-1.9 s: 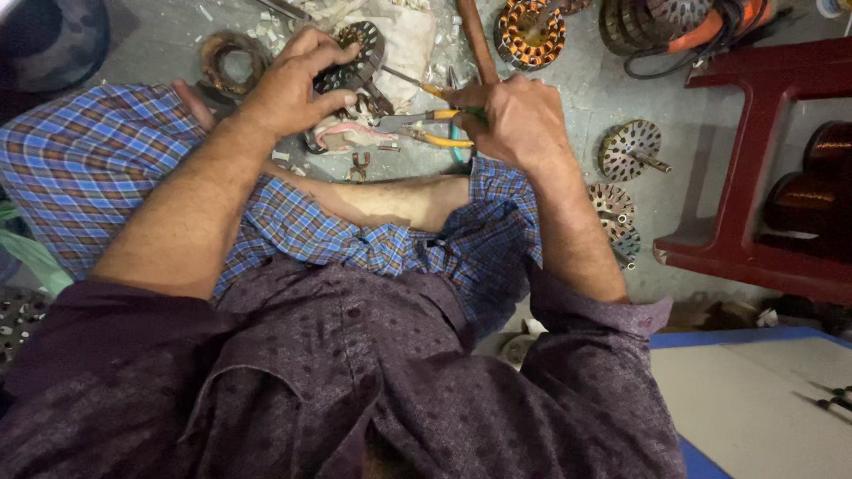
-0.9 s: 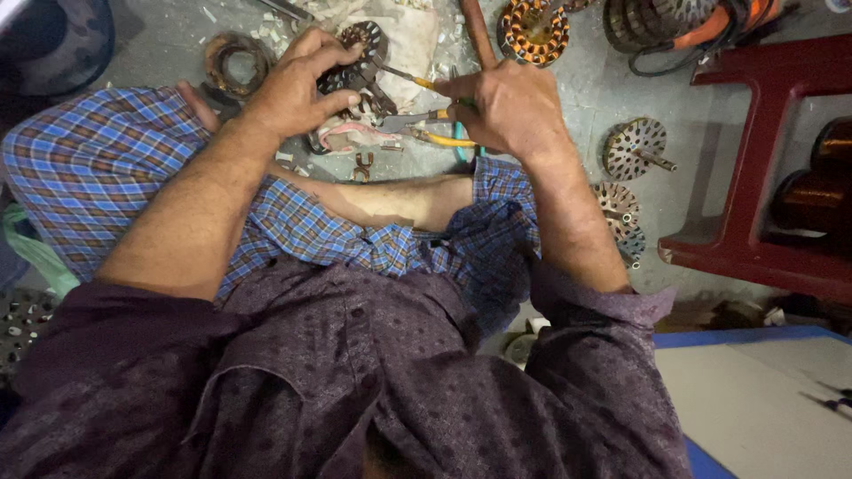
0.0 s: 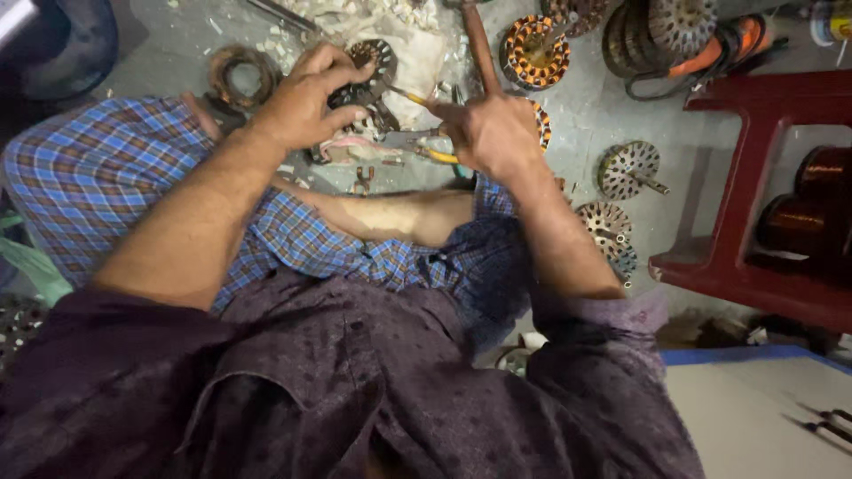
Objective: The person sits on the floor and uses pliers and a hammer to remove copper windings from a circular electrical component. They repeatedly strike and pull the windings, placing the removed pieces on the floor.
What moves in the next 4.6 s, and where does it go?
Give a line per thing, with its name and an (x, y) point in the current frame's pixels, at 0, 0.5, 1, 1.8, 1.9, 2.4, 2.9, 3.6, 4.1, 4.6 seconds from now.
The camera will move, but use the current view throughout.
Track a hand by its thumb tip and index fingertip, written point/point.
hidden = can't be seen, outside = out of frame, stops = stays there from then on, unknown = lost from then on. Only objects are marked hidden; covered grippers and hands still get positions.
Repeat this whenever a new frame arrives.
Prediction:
green and yellow screwdriver: (418, 100) (416, 120) (431, 115) (422, 129) (414, 123) (411, 121) (413, 127) (438, 130) (429, 122) (418, 116)
left hand: (361, 118)/(369, 70) (374, 108)/(360, 68) (375, 115)/(371, 44) (363, 127)/(370, 64) (358, 130)/(373, 51) (356, 135)/(377, 52) (357, 132)/(379, 45) (365, 128)/(376, 54) (365, 136)/(373, 46) (364, 141)/(377, 54)
right hand: (451, 124)/(436, 105) (432, 154)/(429, 131) (450, 154)/(445, 126) (449, 156)/(434, 133) (445, 146)/(426, 131) (436, 152)/(425, 137) (434, 163)/(417, 133) (460, 165)/(453, 137) (456, 153)/(443, 129) (450, 145)/(437, 124)

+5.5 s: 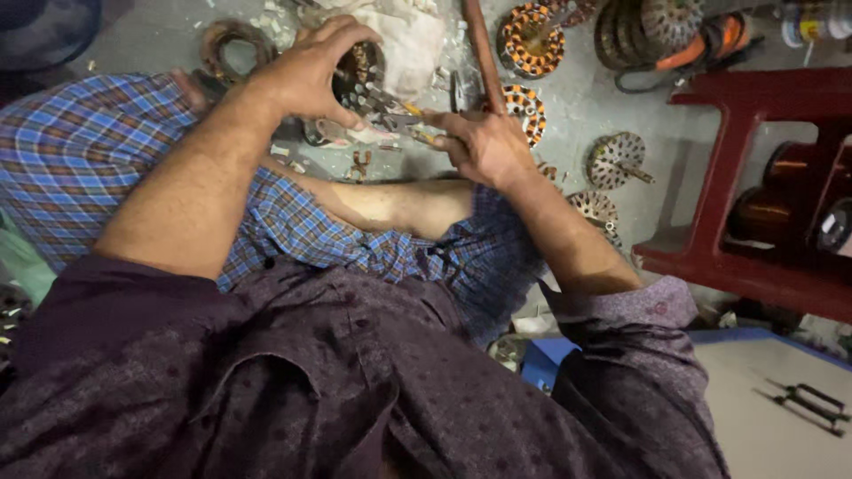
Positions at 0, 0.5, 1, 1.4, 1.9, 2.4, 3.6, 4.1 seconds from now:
green and yellow screwdriver: (413, 109) (419, 124) (431, 121) (428, 119) (427, 108) (417, 101) (434, 122) (425, 122)
left hand: (354, 126)/(375, 36) (360, 131)/(369, 38) (351, 133)/(392, 54) (352, 128)/(387, 43) (362, 121)/(391, 43) (365, 122)/(392, 48) (362, 129)/(376, 52) (366, 128)/(369, 36)
right hand: (446, 141)/(431, 116) (445, 156)/(434, 128) (453, 154)/(447, 125) (450, 155)/(447, 126) (454, 142)/(435, 119) (447, 133)/(431, 116) (454, 158)/(448, 130) (451, 152)/(441, 129)

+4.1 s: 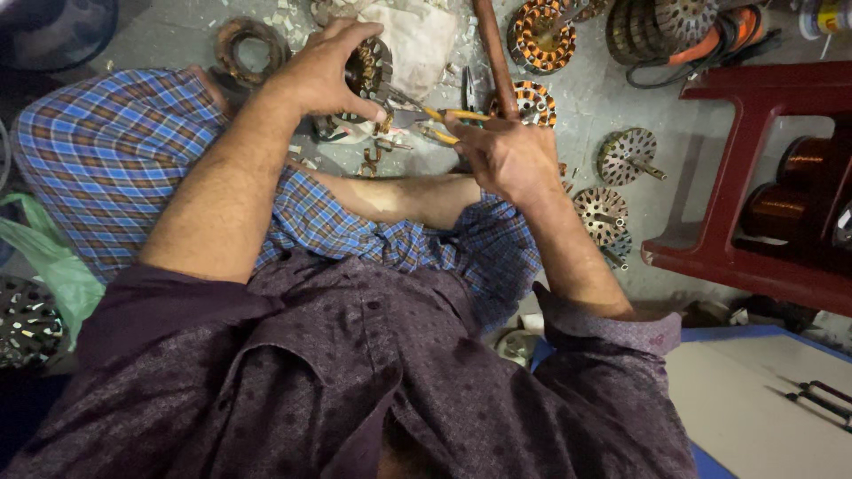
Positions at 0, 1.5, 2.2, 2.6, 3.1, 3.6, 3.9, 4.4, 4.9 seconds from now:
green and yellow screwdriver: (434, 114) (428, 97) (438, 125) (447, 116) (434, 108) (434, 102) (431, 99) (432, 96) (417, 65)
left hand: (374, 121)/(378, 26) (371, 117)/(380, 23) (370, 132)/(394, 49) (363, 129)/(405, 43) (368, 112)/(391, 24) stops
right hand: (460, 146)/(450, 122) (466, 125)/(432, 103) (466, 155)/(456, 129) (467, 150)/(461, 120) (459, 144)/(449, 115) (463, 131)/(450, 112) (458, 131)/(447, 110) (458, 125)/(447, 105) (456, 68)/(432, 53)

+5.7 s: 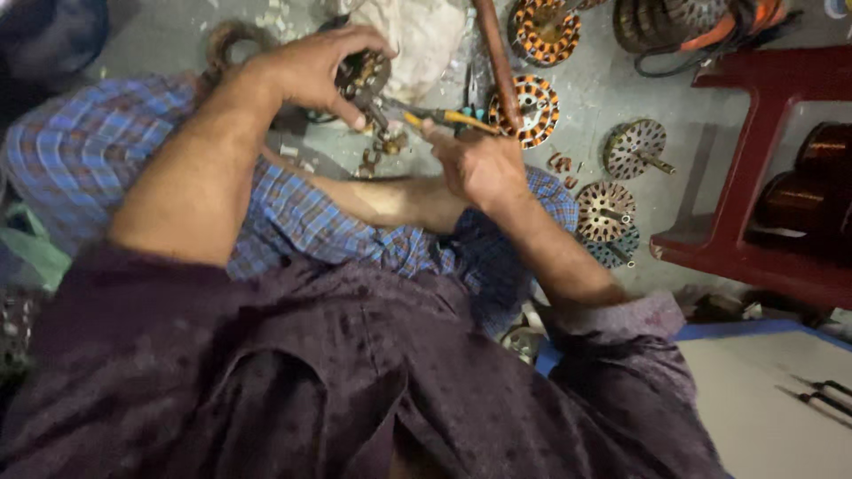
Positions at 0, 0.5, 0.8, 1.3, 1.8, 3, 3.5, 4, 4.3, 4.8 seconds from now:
green and yellow screwdriver: (414, 121) (413, 117) (415, 89) (412, 101) (407, 102) (428, 111) (425, 93) (414, 85) (419, 107) (419, 116)
left hand: (354, 126)/(392, 54) (351, 128)/(389, 55) (360, 113)/(374, 23) (356, 123)/(371, 32) (354, 116)/(368, 21) (361, 122)/(378, 29) (359, 125)/(381, 29) stops
right hand: (439, 155)/(425, 128) (444, 142)/(429, 118) (442, 119)/(423, 85) (442, 141)/(429, 117) (424, 130)/(410, 102) (450, 148)/(439, 117) (458, 120)/(445, 96) (450, 110)/(441, 87) (456, 135)/(430, 115) (445, 150)/(435, 132)

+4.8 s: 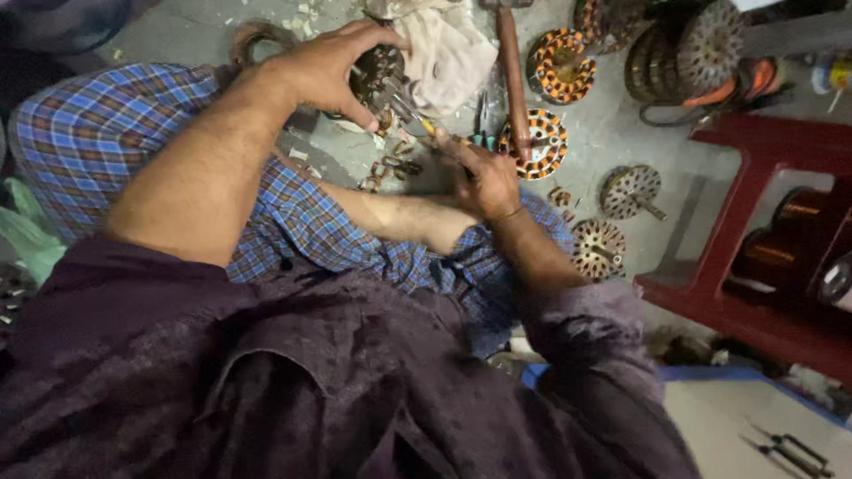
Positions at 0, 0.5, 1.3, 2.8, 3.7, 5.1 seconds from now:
dark round stator with shaft and old windings: (377, 75) (377, 79) (374, 84) (343, 90) (347, 66) (384, 77)
green and yellow screwdriver: (430, 128) (430, 122) (443, 133) (446, 128) (465, 138) (459, 135)
left hand: (367, 130)/(406, 47) (366, 131)/(405, 50) (364, 141)/(405, 37) (386, 114)/(345, 29) (385, 113)/(350, 19) (377, 132)/(415, 50)
right hand: (452, 163)/(444, 144) (444, 154)/(436, 135) (459, 168)/(456, 135) (444, 154)/(446, 117) (493, 135)/(473, 135) (467, 163)/(470, 141)

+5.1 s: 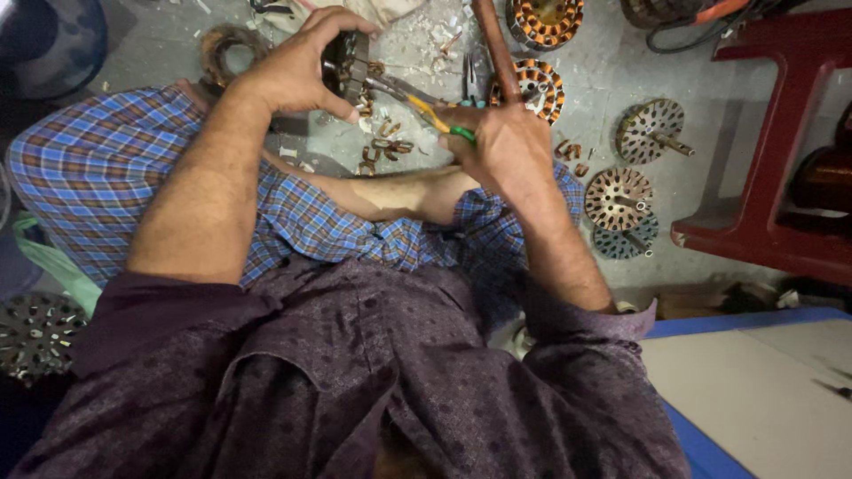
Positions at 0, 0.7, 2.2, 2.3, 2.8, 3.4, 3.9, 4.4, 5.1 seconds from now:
dark round stator with shaft and old windings: (345, 65) (353, 74) (317, 59) (319, 61) (301, 63) (302, 60) (312, 45) stops
green and yellow screwdriver: (429, 113) (394, 85) (414, 78) stops
yellow-handled pliers: (441, 109) (441, 109) (441, 109) (423, 112) (422, 135) (409, 132) (388, 120) stops
teal-handled cutters: (473, 93) (473, 93) (473, 93) (473, 93) (473, 93) (473, 93) (498, 130) (499, 144) (391, 142)
left hand: (349, 124)/(372, 30) (349, 133)/(384, 40) (331, 86)/(304, 12) (286, 54)/(295, 16) (223, 14)/outside (240, 13)/outside outside (238, 3)/outside (231, 6)/outside
right hand: (444, 142)/(444, 117) (427, 93)/(411, 86) (450, 112)/(461, 95) (432, 121)/(441, 110) (457, 135)/(469, 141) (439, 132)/(465, 109) (526, 133)/(535, 97) (489, 182)/(489, 175) (441, 200)/(385, 204)

